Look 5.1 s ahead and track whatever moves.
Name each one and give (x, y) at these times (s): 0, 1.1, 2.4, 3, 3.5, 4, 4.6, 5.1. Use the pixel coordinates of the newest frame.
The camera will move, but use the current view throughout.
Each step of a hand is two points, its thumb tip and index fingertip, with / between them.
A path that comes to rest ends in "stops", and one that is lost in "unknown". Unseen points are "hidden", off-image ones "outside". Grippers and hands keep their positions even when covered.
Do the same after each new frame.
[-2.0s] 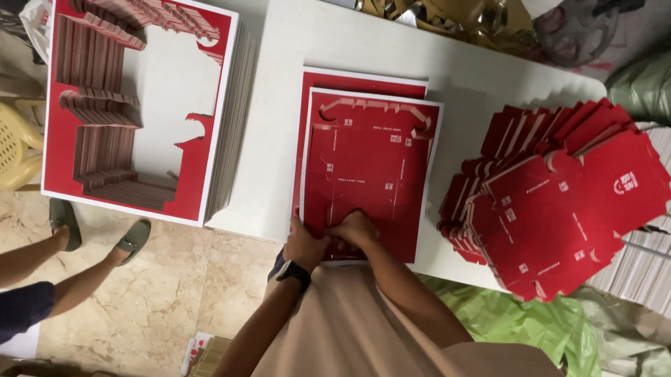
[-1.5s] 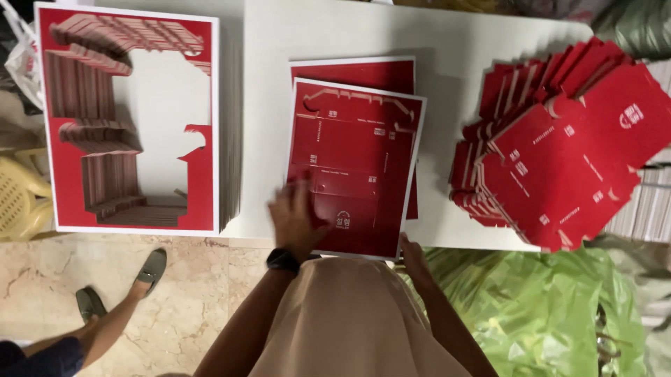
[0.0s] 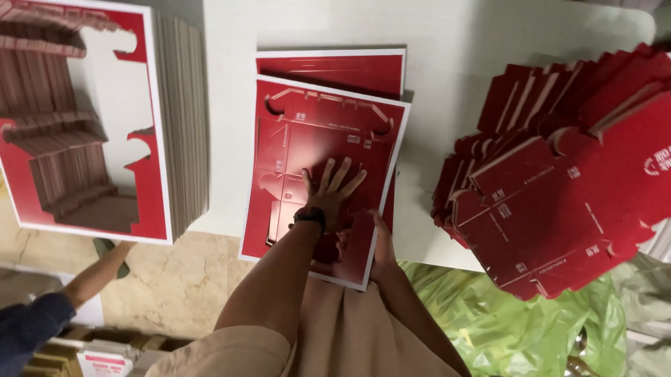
red cardboard sheet frames with white border: (325, 180) (312, 181) (312, 183) (322, 183) (316, 194) (318, 198) (320, 193) (325, 195)
left hand: (345, 233)/(364, 172) (373, 179)/(340, 125) (347, 205)/(347, 144) (280, 178)/(256, 157) (275, 204)/(265, 195) (263, 193)/(258, 202) (264, 182)/(259, 196) (267, 185)/(263, 193)
right hand: (372, 209)/(341, 224) (360, 200)/(376, 209) (349, 199)/(360, 226) (360, 203)/(374, 216) (273, 182)/(284, 203) (275, 196)/(282, 216) (255, 207)/(274, 222) (269, 210)/(273, 222)

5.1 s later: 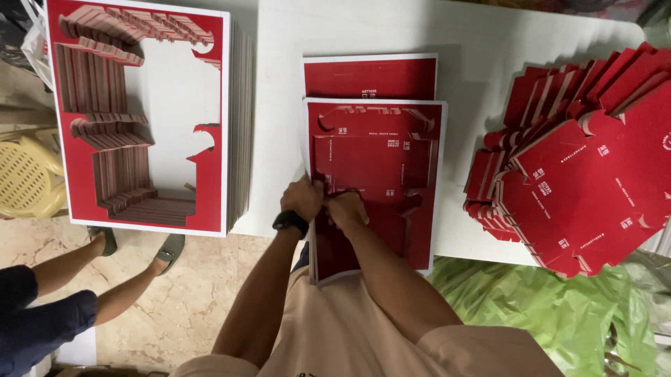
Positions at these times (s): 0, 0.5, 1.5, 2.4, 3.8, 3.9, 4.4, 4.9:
red cardboard sheet frames with white border: (374, 188) (364, 188) (389, 182) (390, 169) (151, 120) (164, 117) (155, 118) (147, 128)
bunch of red die-cut box blanks: (373, 192) (363, 190) (382, 183) (385, 168) (385, 168) (385, 168) (385, 168) (380, 181)
left hand: (320, 180)/(312, 190) (311, 187)/(304, 190) (351, 225)/(337, 186) (335, 199)/(326, 167) (97, 158)/(70, 111) (111, 153)/(86, 114) (104, 156)/(78, 114) (102, 200)/(42, 153)
right hand: (322, 203)/(325, 216) (323, 201)/(328, 210) (424, 224)/(446, 189) (419, 209)/(450, 178) (151, 159)/(191, 123) (156, 161)/(199, 122) (155, 160)/(193, 101) (369, 249)/(372, 243)

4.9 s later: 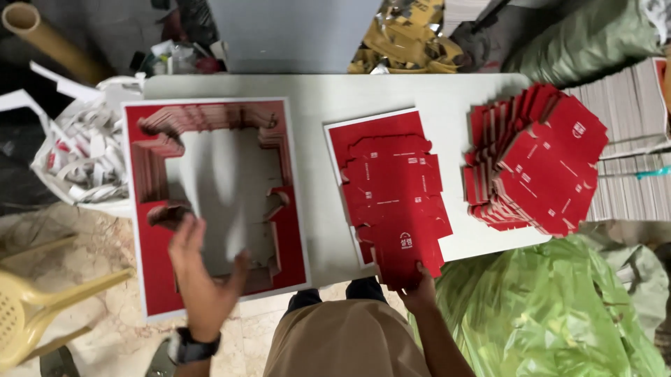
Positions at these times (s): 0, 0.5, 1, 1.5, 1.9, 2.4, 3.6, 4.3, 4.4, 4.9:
bunch of red die-cut box blanks: (396, 209) (406, 209) (514, 189) outside (573, 176) (568, 167) stops
red cardboard sheet frames with white border: (380, 178) (380, 178) (365, 192) (391, 183) (399, 184) (379, 203) (368, 200) (379, 199) stops
bunch of red die-cut box blanks: hidden hidden hidden (395, 182) (406, 183) (386, 203) (371, 202) (380, 201) stops
left hand: (247, 253)/(200, 219) (361, 272)/(356, 251) (364, 256)/(344, 251) (381, 238)/(366, 241) (392, 235)/(380, 233) (351, 259)/(349, 254) (379, 263)/(375, 275) (410, 272)/(402, 279) (418, 260)/(412, 240) (414, 253)/(424, 210)
right hand: (416, 264)/(412, 261) (445, 257)/(439, 250) (616, 241)/(613, 219) outside (621, 116)/(625, 92) (439, 242)/(440, 224) (385, 266)/(393, 264) (429, 250)/(427, 267) (430, 249)/(417, 266) (434, 250)/(422, 263)

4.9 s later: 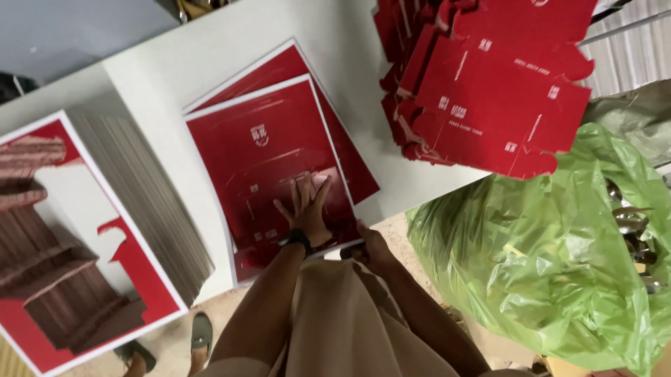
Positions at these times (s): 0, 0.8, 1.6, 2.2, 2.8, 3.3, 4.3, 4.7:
red cardboard sheet frames with white border: (273, 178) (274, 183) (295, 182) (283, 188) (289, 186) (296, 177) (272, 183) (250, 233)
bunch of red die-cut box blanks: (273, 180) (274, 183) (295, 184) (283, 188) (290, 188) (296, 177) (272, 183) (252, 236)
left hand: (326, 234)/(328, 180) (264, 226)/(256, 220) (275, 241)/(268, 243) (295, 267)/(298, 269) (290, 269)/(289, 278) (291, 260)/(283, 265) (232, 251)/(249, 251) (298, 289)/(292, 272)
right hand: (359, 219)/(349, 237) (340, 216)/(337, 226) (274, 250)/(288, 252) (281, 272)/(303, 273) (284, 278)/(302, 270) (297, 258)/(315, 259) (307, 268)/(309, 250) (243, 259)/(246, 253)

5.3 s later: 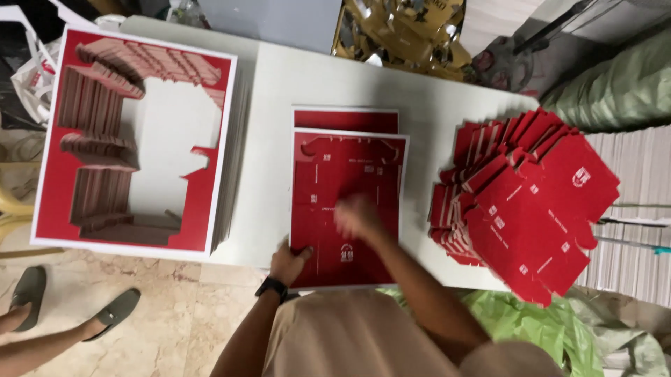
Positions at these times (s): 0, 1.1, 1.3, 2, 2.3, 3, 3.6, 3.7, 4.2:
red cardboard sheet frames with white border: (346, 209) (336, 213) (338, 215) (329, 206) (335, 205) (335, 205) (327, 200) (326, 204) (322, 206)
bunch of red die-cut box blanks: (346, 212) (335, 215) (337, 217) (329, 207) (335, 206) (335, 207) (326, 202) (326, 206) (322, 208)
left hand: (319, 244)/(303, 239) (302, 253)/(272, 217) (335, 260)/(338, 213) (348, 239)/(371, 203) (350, 253)/(370, 201) (358, 251)/(370, 203) (383, 201)/(357, 161) (376, 203)/(360, 162) (370, 222)/(365, 174)
right hand: (334, 213)/(340, 226) (383, 258)/(388, 272) (382, 269)/(379, 281) (370, 242)/(363, 252) (376, 228)/(359, 239) (380, 225)/(362, 238) (364, 229)/(368, 227) (367, 232)/(372, 229) (371, 229)/(376, 224)

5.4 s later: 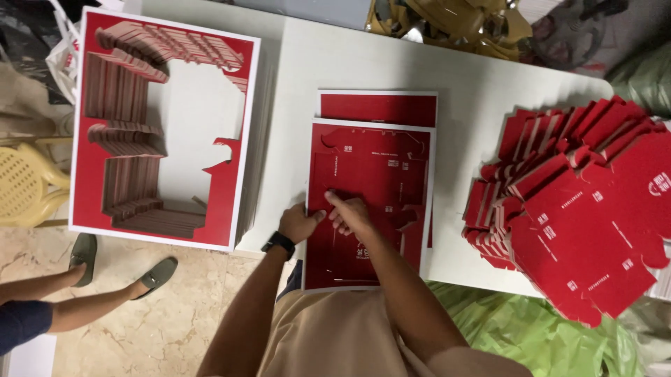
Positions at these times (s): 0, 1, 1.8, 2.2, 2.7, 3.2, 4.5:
red cardboard sheet frames with white border: (367, 206) (366, 197) (369, 206) (366, 209) (373, 208) (373, 205) (358, 174)
left hand: (327, 213)/(317, 211) (323, 183)/(312, 210) (320, 199)/(312, 209) (338, 240)/(320, 195) (342, 240)/(322, 208) (341, 241)/(322, 204) (285, 198)/(281, 160)
right hand: (327, 196)/(333, 219) (315, 210)/(330, 227) (324, 214)/(329, 223) (392, 239)/(408, 195) (402, 237)/(421, 206) (403, 239)/(420, 203) (369, 221)/(418, 189)

